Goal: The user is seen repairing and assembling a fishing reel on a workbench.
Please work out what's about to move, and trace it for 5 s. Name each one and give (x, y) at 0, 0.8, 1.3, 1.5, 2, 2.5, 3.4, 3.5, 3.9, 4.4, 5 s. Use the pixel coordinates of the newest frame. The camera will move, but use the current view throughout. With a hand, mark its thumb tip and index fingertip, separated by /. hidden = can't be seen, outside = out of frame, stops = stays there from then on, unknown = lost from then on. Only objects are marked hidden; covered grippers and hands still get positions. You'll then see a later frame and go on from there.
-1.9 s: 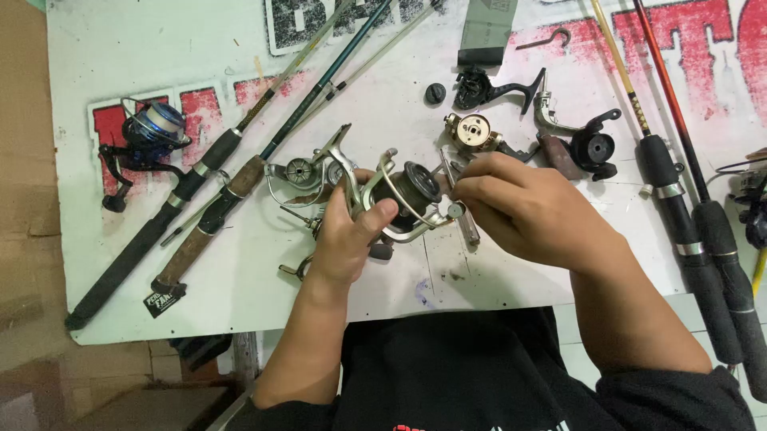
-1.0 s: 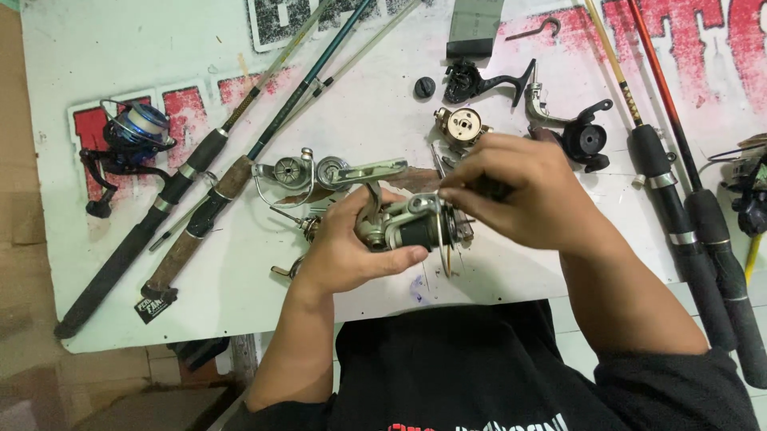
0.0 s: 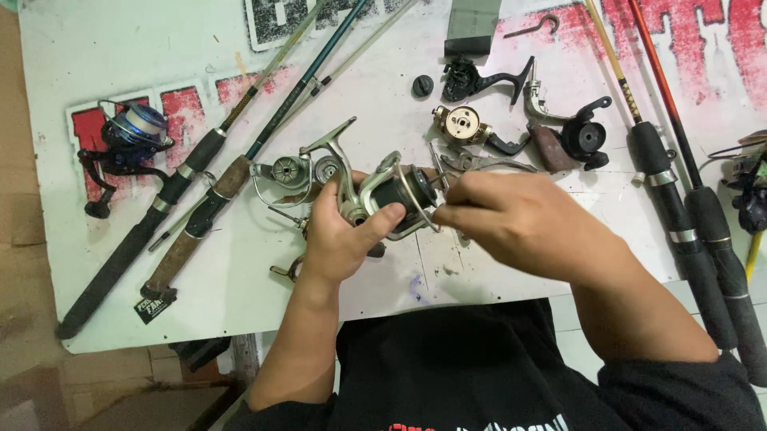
silver spinning reel with gold bail: (383, 198) (398, 215) (390, 204) (390, 204) (391, 207) (403, 195) (351, 225) (357, 228) (384, 209) (369, 214) (359, 192)
crumpled grey-brown sandpaper piece: hidden (469, 196) (486, 200) (493, 202) (474, 230) (484, 220) (505, 232) (501, 233) (504, 227) stops
left hand: (403, 215)/(379, 188) (415, 245)/(397, 193) (406, 232)/(380, 187) (407, 234)/(381, 179) (392, 243)/(403, 178) (399, 228)/(391, 169) (326, 241)/(340, 200) (343, 246)/(344, 201) (383, 239)/(358, 190) (378, 243)/(348, 192) (365, 213)/(338, 168)
right hand: (457, 213)/(444, 221) (443, 200)/(437, 194) (459, 197)/(452, 197) (461, 195)/(453, 195) (468, 228)/(436, 200) (429, 250)/(429, 169) (506, 249)/(504, 184) (515, 250)/(510, 193) (497, 237)/(492, 187) (511, 215)/(502, 190) (536, 181)/(529, 164)

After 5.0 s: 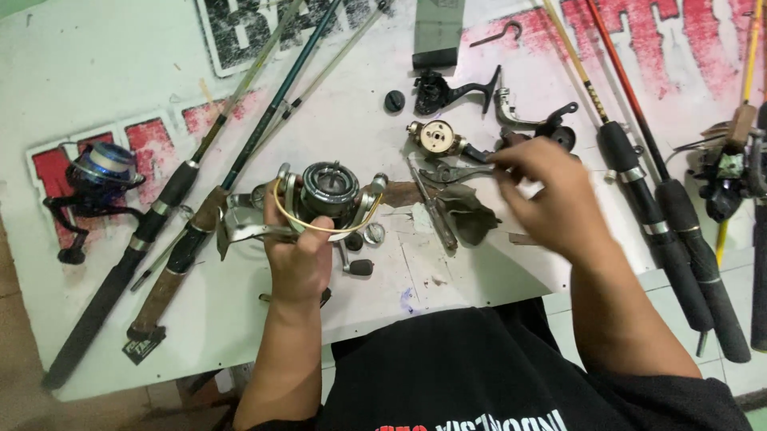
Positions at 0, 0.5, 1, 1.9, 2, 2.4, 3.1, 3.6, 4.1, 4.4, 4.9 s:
silver spinning reel with gold bail: (324, 201) (289, 221) (332, 209) (410, 192) (403, 202) (384, 235) (387, 235) (385, 235) (379, 242) (382, 244) (377, 236)
round silver and black drag knob: (374, 232) (404, 203) (441, 168) (505, 133) (502, 140) (468, 187) (461, 196) (454, 200) (451, 215) (453, 219) (446, 218)
left hand: (330, 221)/(301, 178) (301, 242)/(263, 205) (344, 234)/(309, 190) (424, 226)/(387, 161) (413, 238)/(375, 174) (408, 269)/(362, 204) (396, 267)/(378, 203) (383, 255)/(379, 202) (380, 262)/(374, 207) (388, 270)/(372, 211) (382, 261)/(375, 206)
right hand: (497, 176)/(488, 161) (376, 241)/(370, 221) (442, 185)/(453, 134) (539, 127)/(508, 114) (533, 140)/(507, 125) (487, 216)/(478, 159) (478, 222)/(468, 177) (467, 228)/(468, 198) (462, 245)/(459, 209) stops

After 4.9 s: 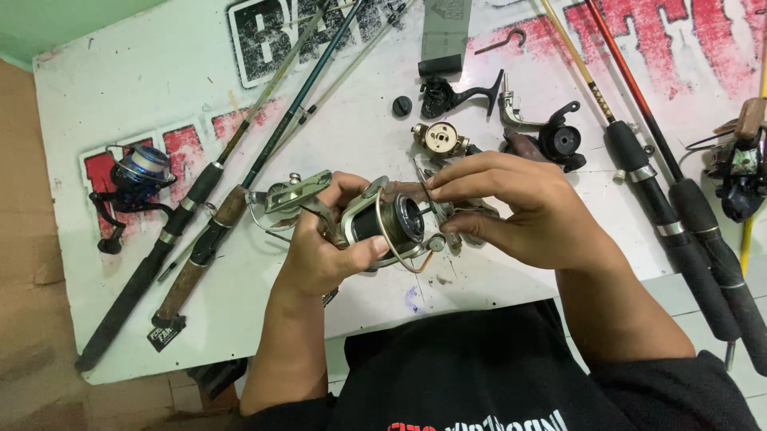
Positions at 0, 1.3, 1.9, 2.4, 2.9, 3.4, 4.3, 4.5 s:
silver spinning reel with gold bail: (374, 225) (372, 202) (372, 208) (369, 206) (369, 211) (372, 207) (371, 209) (377, 214)
round silver and black drag knob: (434, 205) (447, 172) (439, 180) stops
left hand: (377, 247)/(374, 198) (377, 230)/(360, 168) (368, 231)/(357, 171) (376, 233)/(355, 173) (375, 240)/(353, 177) (384, 237)/(361, 177) (383, 236)/(354, 179) (393, 246)/(352, 186)
right hand: (446, 233)/(442, 200) (466, 192)/(455, 152) (454, 205)/(451, 161) (453, 209)/(454, 173) (451, 216)/(452, 178) (458, 207)/(453, 164) (445, 215)/(447, 179) (451, 210)/(455, 177)

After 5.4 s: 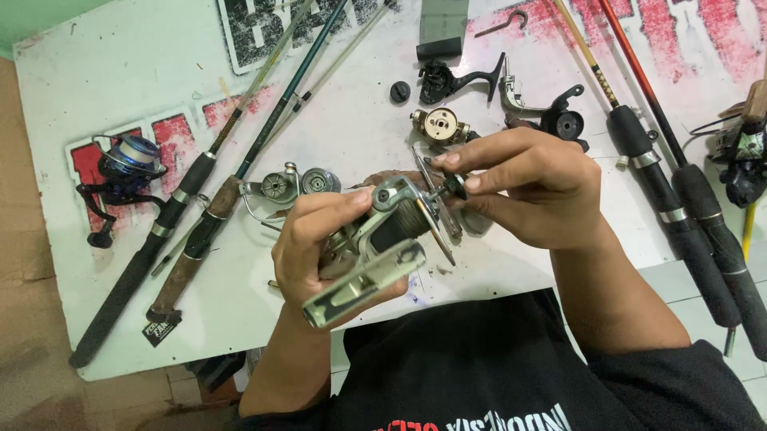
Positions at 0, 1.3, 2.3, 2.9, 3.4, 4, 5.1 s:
silver spinning reel with gold bail: (386, 227) (266, 196) (337, 212) (363, 205) (363, 205) (368, 214) (366, 205)
round silver and black drag knob: (452, 183) (394, 189) (436, 160) (430, 163) (429, 166) (430, 166) (417, 186)
left hand: (412, 279)/(359, 208) (273, 214)/(238, 177) (356, 237)/(312, 176) (372, 236)/(335, 174) (373, 238)/(333, 174) (386, 238)/(332, 180) (372, 237)/(343, 173)
right hand: (466, 207)/(479, 193) (409, 192)/(402, 176) (435, 178)/(443, 133) (442, 187)/(442, 144) (436, 196)/(440, 154) (441, 190)/(431, 153) (427, 211)/(415, 166)

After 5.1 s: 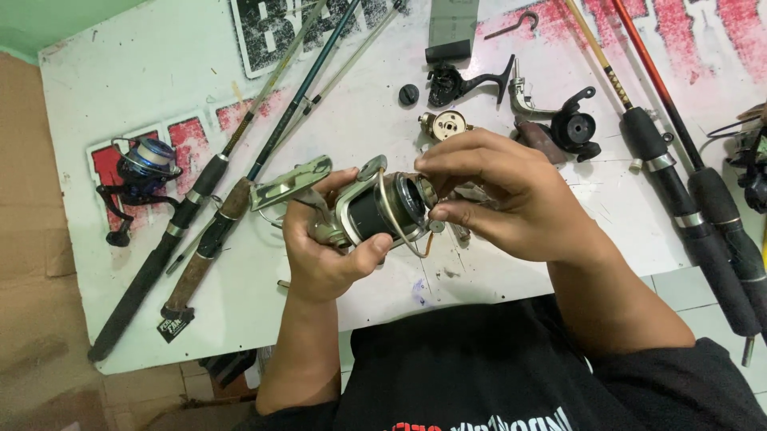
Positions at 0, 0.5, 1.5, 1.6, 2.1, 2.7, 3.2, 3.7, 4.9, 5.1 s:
silver spinning reel with gold bail: (374, 210) (373, 209) (380, 217) (380, 216) (379, 219) (386, 216) (385, 222) (383, 223) (400, 211) (395, 204)
round silver and black drag knob: (425, 192) (427, 197) (431, 204) (430, 206) (427, 207) (436, 209) (436, 209) (431, 216) (444, 199) (438, 200)
left hand: (379, 241)/(351, 177) (377, 241)/(352, 177) (392, 246)/(358, 184) (393, 244)/(357, 182) (394, 246)/(359, 192) (388, 250)/(370, 184) (391, 253)/(372, 187) (397, 258)/(365, 193) (414, 244)/(393, 179) (401, 229)/(386, 180)
right hand: (435, 217)/(423, 172) (438, 221)/(422, 183) (435, 212)/(432, 198) (432, 227)/(425, 170) (433, 218)/(425, 193) (440, 231)/(428, 189) (441, 252)/(421, 178) (438, 241)/(427, 205) (457, 209)/(450, 198) (458, 226)/(441, 195)

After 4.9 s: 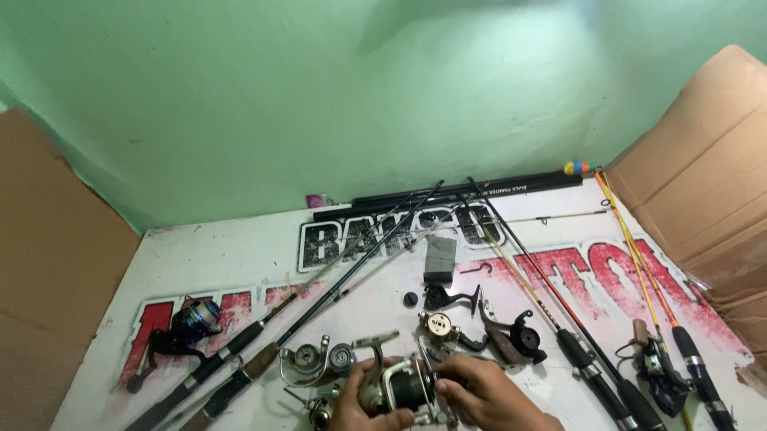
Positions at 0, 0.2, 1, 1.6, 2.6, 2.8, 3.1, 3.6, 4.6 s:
left hand: (411, 416)/(394, 363) (397, 409)/(386, 367) (403, 403)/(386, 360) (403, 406)/(390, 361) (405, 407)/(391, 362) (403, 402)/(389, 357) (401, 400)/(391, 359) (406, 407)/(393, 359) (406, 420)/(376, 370)
right hand: (442, 388)/(436, 381) (443, 407)/(430, 377) (437, 389)/(428, 380) (441, 392)/(430, 376) (438, 384)/(436, 390) (441, 392)/(430, 367) (437, 398)/(427, 367) (445, 384)/(440, 387) (431, 414)/(423, 362)

